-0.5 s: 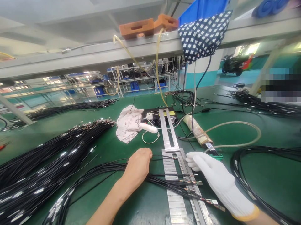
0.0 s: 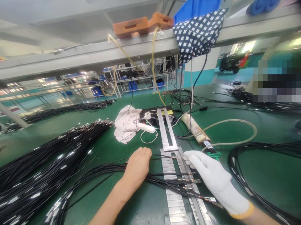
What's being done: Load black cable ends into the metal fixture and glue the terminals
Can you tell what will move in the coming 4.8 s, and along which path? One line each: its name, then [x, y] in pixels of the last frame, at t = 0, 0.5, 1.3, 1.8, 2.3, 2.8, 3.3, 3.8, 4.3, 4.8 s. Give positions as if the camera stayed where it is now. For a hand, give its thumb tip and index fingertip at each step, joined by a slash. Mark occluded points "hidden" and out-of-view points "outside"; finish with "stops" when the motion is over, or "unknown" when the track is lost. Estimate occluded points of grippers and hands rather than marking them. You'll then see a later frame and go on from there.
looped bundle of black cables with metal terminals: [100, 170] [102, 169] [101, 170] [101, 170] [101, 170] [95, 174] stops
left hand: [147, 154]/[149, 162] [147, 155]/[151, 161] [156, 154]/[159, 158] [157, 155]/[161, 159] [154, 154]/[157, 156] [156, 154]/[158, 158] [156, 155]/[158, 159] [158, 156]/[161, 160] [158, 158]/[161, 163] [158, 158]/[163, 159]
right hand: [189, 155]/[184, 156] [184, 159]/[177, 157] [184, 158]/[176, 156] [183, 156]/[178, 159] [185, 155]/[179, 156] [186, 156]/[182, 156] [186, 156]/[181, 156] [186, 156]/[181, 156] [183, 159]/[176, 156] [184, 158]/[177, 156]

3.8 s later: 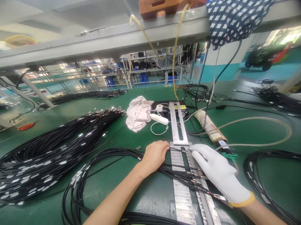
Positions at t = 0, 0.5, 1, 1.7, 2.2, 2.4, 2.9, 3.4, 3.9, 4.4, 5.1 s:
looped bundle of black cables with metal terminals: [109, 153] [109, 153] [110, 152] [110, 153] [110, 153] [110, 152] [110, 152] [110, 152] [110, 152] [114, 150] [114, 150]
left hand: [167, 147]/[169, 151] [167, 148]/[169, 154] [166, 148]/[171, 150] [167, 149]/[173, 151] [166, 151]/[171, 154] [168, 154]/[170, 155] [163, 154]/[174, 152] [167, 153]/[176, 151] [166, 152]/[175, 152] [173, 154]/[173, 158] [166, 146]/[164, 154]
right hand: [196, 151]/[190, 151] [192, 153]/[185, 150] [194, 153]/[186, 149] [192, 155]/[181, 149] [196, 157]/[179, 150] [195, 157]/[181, 152] [194, 156]/[178, 147] [194, 154]/[182, 149] [195, 149]/[185, 146] [198, 143]/[190, 142] [198, 144]/[190, 143]

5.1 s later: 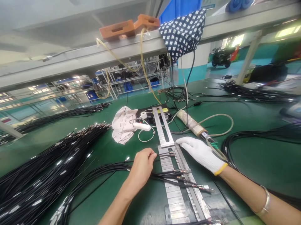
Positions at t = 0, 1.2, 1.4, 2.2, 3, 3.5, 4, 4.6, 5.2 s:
looped bundle of black cables with metal terminals: [100, 171] [97, 173] [97, 172] [98, 173] [103, 174] [87, 177] [93, 183] [95, 183] [99, 179]
left hand: [154, 152]/[154, 161] [158, 155]/[160, 159] [159, 156]/[160, 160] [159, 157]/[159, 161] [111, 164]/[119, 160] [82, 183]/[87, 178] [137, 167]/[143, 159] [155, 168]/[158, 172] [160, 160]/[163, 165]
right hand: [183, 143]/[177, 143] [179, 153]/[171, 154] [179, 155]/[169, 156] [177, 157]/[167, 155] [178, 158]/[166, 158] [176, 158]/[166, 159] [176, 159]/[165, 159] [177, 152]/[165, 149] [183, 144]/[176, 141]

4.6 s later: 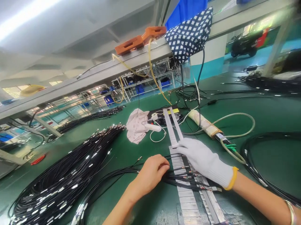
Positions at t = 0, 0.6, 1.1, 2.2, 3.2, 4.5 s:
left hand: [167, 166]/[170, 170] [172, 159]/[174, 164] [173, 156]/[176, 162] [177, 159]/[180, 162] [173, 165]/[180, 163] [167, 160]/[168, 167]
right hand: [189, 152]/[177, 149] [195, 144]/[188, 141] [194, 145]/[186, 142] [191, 155]/[181, 159] [186, 159]/[177, 156] [196, 147]/[189, 145]

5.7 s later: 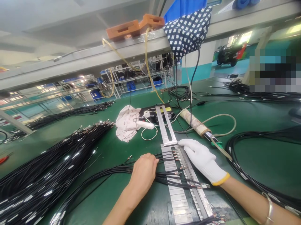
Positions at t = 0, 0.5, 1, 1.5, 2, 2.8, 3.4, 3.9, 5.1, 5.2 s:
left hand: [154, 159]/[155, 167] [156, 161]/[156, 170] [158, 162]/[160, 166] [161, 167]/[169, 168] [161, 167]/[165, 172] [162, 171]/[163, 176] [164, 163]/[166, 168] [164, 162]/[167, 167] [165, 165]/[171, 168] [165, 166]/[171, 170]
right hand: [187, 147]/[180, 145] [184, 151]/[175, 153] [181, 161]/[173, 163] [179, 162]/[169, 159] [187, 149]/[177, 149] [187, 150]/[177, 150] [186, 150]/[176, 150] [186, 150]/[176, 149] [182, 165]/[171, 162] [184, 166]/[171, 163]

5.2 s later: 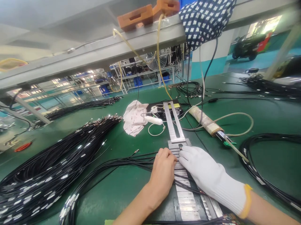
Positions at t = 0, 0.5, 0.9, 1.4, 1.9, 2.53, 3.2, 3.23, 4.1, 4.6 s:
left hand: [171, 162]/[177, 166] [170, 169]/[177, 167] [167, 160]/[177, 161] [171, 166]/[179, 162] [172, 169]/[174, 171] [167, 162]/[171, 167] [167, 161]/[171, 163] [167, 161]/[171, 163] [170, 162]/[175, 167] [170, 171]/[176, 173]
right hand: [191, 163]/[178, 159] [192, 165]/[178, 158] [198, 147]/[186, 144] [198, 146]/[188, 144] [197, 145]/[188, 144] [197, 145]/[187, 144] [197, 145]/[187, 144] [197, 145]/[187, 144] [183, 156]/[177, 146] [182, 158]/[175, 146]

